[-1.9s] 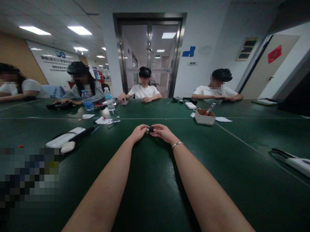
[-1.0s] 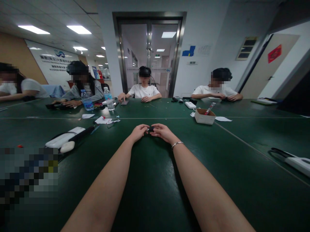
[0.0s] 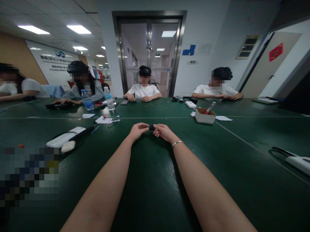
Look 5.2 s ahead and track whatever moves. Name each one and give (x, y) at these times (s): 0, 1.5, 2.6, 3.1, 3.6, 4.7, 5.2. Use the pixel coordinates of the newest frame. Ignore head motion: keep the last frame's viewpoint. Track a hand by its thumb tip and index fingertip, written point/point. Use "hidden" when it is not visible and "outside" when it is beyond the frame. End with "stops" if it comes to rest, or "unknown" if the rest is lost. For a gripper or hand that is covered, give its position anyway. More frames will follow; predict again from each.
right hand: (155, 126)/(156, 128) (155, 125)/(155, 126) (154, 130)/(154, 127) (154, 131)/(154, 128) stops

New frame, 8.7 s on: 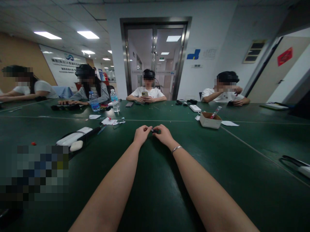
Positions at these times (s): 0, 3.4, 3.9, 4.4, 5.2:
left hand: (153, 127)/(152, 131) (157, 132)/(156, 130) (158, 132)/(156, 131) (158, 132)/(156, 130) (155, 129)/(155, 126)

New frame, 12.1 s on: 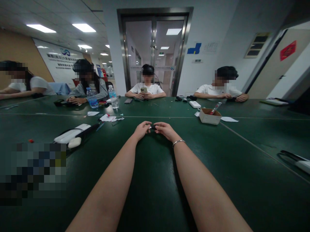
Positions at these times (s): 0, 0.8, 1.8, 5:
left hand: (152, 125)/(154, 124) (152, 125)/(154, 125) (152, 126)/(154, 125) (127, 129)/(125, 123)

